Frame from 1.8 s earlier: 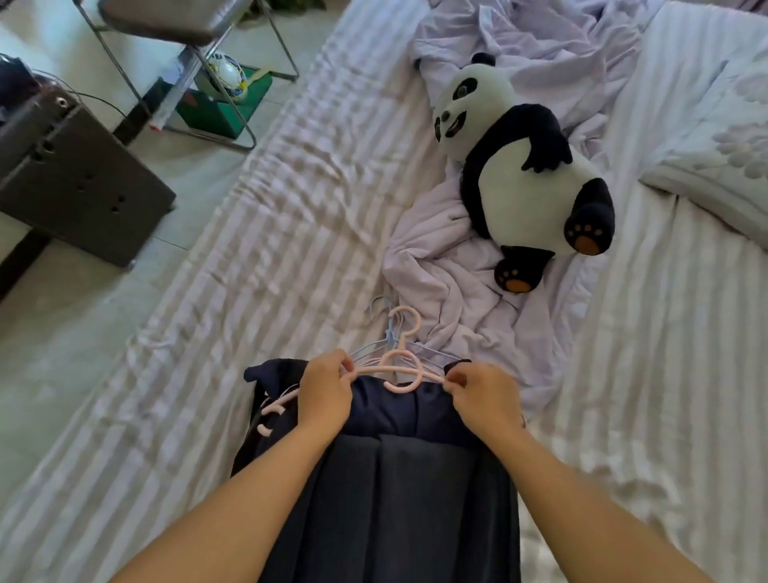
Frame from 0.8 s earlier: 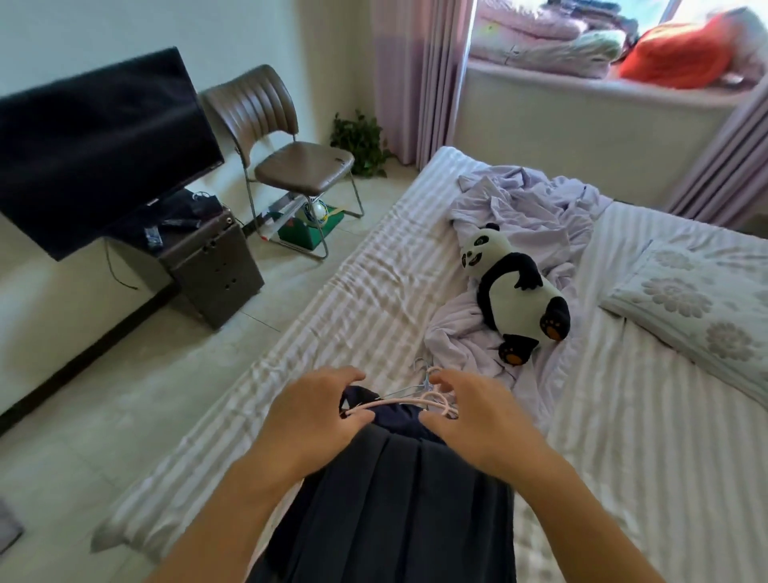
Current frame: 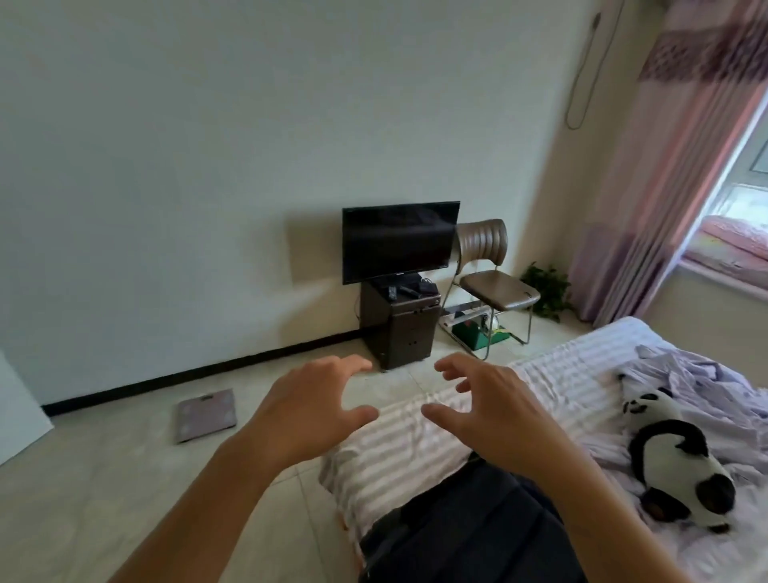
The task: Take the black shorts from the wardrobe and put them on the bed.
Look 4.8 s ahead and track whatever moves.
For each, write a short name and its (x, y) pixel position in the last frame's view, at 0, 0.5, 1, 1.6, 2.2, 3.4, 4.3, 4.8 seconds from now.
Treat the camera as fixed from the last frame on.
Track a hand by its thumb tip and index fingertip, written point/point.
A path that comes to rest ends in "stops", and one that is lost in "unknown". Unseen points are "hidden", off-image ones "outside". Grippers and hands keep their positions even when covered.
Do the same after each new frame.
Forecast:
left hand: (383, 405)/(375, 353) outside unknown
right hand: (418, 403)/(429, 357) outside unknown

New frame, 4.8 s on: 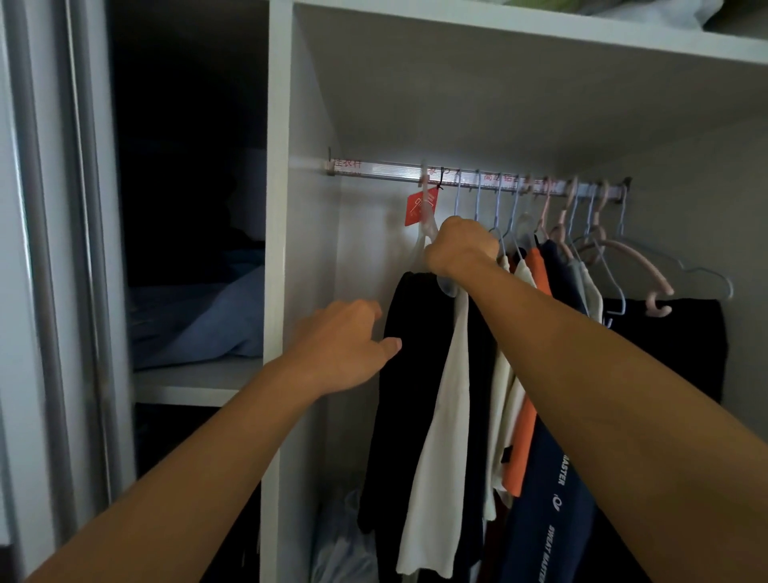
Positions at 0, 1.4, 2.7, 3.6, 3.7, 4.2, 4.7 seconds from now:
black shorts on clear hanger: (406, 385) (504, 568) hidden hidden hidden hidden hidden
left hand: (403, 333)/(382, 307) (446, 350)/(439, 306) unknown
right hand: (439, 248)/(447, 240) (685, 432)/(729, 484) unknown

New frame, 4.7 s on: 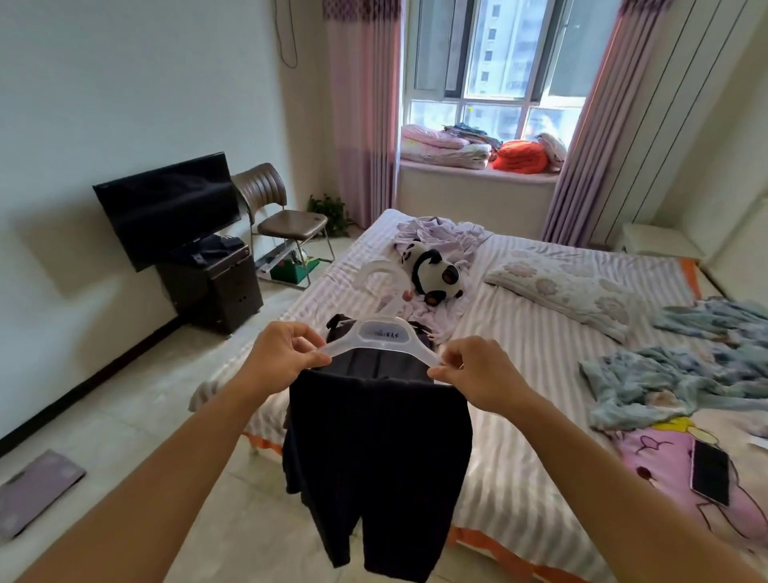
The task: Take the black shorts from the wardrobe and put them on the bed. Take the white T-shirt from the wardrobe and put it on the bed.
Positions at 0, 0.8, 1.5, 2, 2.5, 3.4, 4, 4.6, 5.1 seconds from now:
black shorts on clear hanger: (379, 451) (380, 347) (381, 354) (381, 375) (382, 378) (340, 361) (340, 361) (340, 361) hidden
left hand: (331, 361)/(324, 352) (359, 286)/(359, 281) (370, 295)/(367, 291) (379, 325)/(370, 309) (380, 328)/(368, 313) (331, 259)/(318, 238) (176, 266)/(125, 229) (57, 542)/outside unknown
right hand: (429, 370)/(452, 376) (414, 294)/(421, 297) (408, 298)/(410, 301) (404, 319)/(406, 318) (395, 322)/(405, 318) (340, 247)/(342, 238) (221, 245)/(207, 213) (114, 432)/(5, 385) unknown

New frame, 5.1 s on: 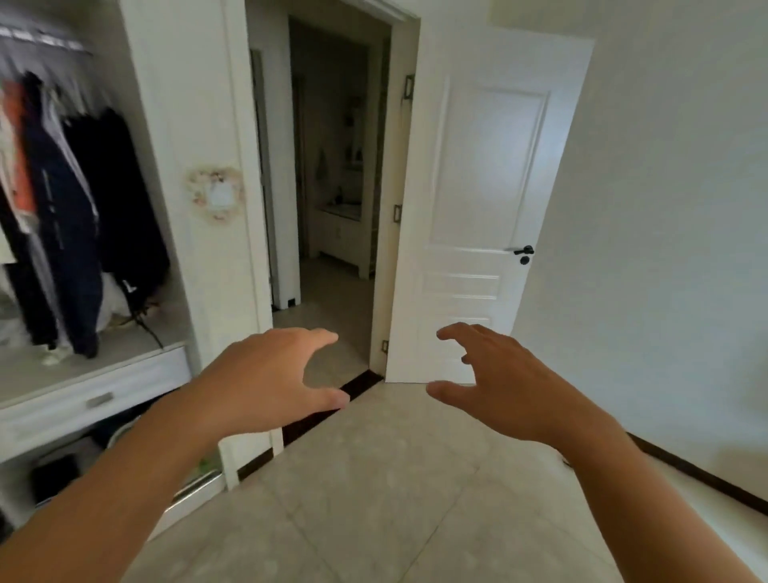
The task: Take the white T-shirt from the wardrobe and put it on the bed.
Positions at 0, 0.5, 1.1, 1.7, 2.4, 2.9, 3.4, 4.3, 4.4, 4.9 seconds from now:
white T-shirt on wire hanger: hidden outside outside outside outside outside outside (33, 188) (35, 192) (93, 226)
left hand: (357, 392)/(345, 323) (103, 353)/(98, 304) (17, 272)/outside outside outside outside outside outside outside outside
right hand: (420, 379)/(431, 325) (159, 332)/(174, 291) (64, 259)/(62, 238) outside outside outside outside (16, 93)/(22, 99) (22, 96)/(26, 103) (81, 115)/(83, 125)

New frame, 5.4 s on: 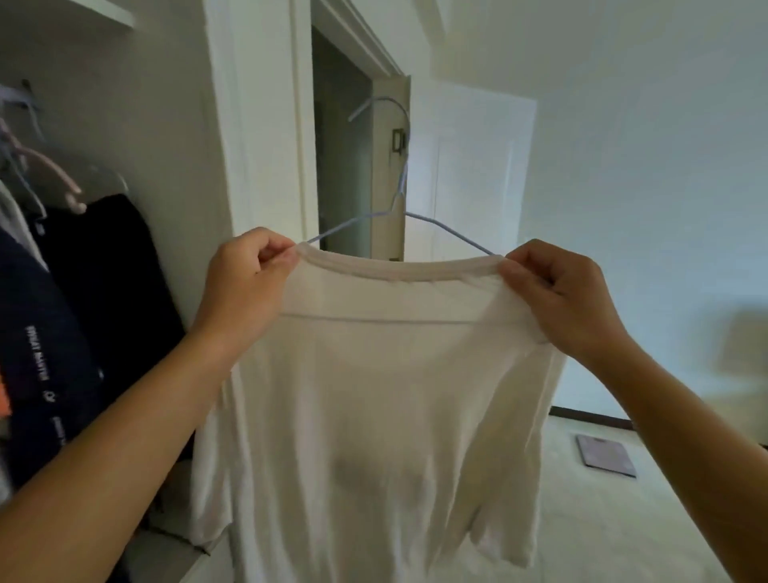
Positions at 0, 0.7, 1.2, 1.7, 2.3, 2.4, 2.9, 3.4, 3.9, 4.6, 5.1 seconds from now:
white T-shirt on wire hanger: (384, 421) outside outside outside outside outside outside outside outside outside outside
left hand: (293, 248)/(298, 253) outside outside outside outside outside outside outside outside outside outside
right hand: (504, 263)/(502, 279) outside outside outside outside outside outside outside outside outside outside

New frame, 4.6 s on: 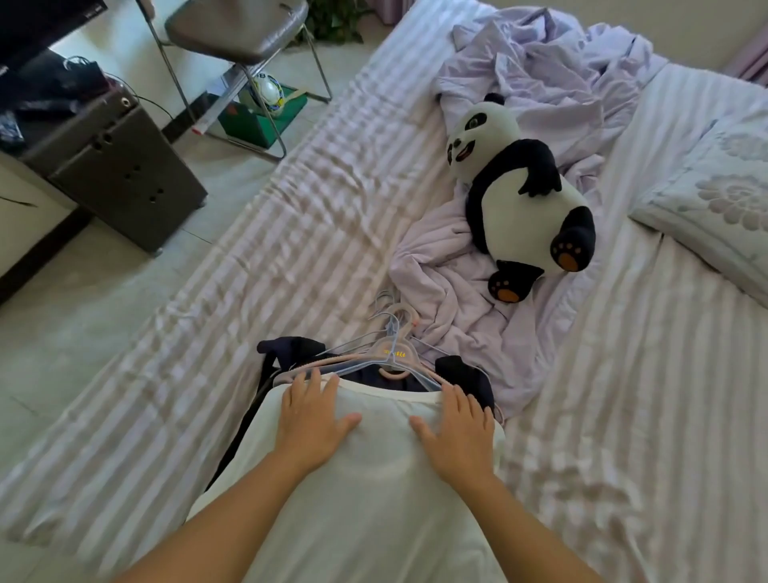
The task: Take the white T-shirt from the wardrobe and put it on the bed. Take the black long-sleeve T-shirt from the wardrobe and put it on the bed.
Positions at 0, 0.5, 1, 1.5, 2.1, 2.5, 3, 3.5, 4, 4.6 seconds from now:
white T-shirt on wire hanger: (366, 499) (327, 526) (327, 526) (327, 526) hidden hidden hidden hidden hidden hidden
left hand: (366, 405)/(334, 369) (305, 519)/(274, 433) unknown
right hand: (412, 408)/(447, 379) (347, 555)/(390, 469) unknown

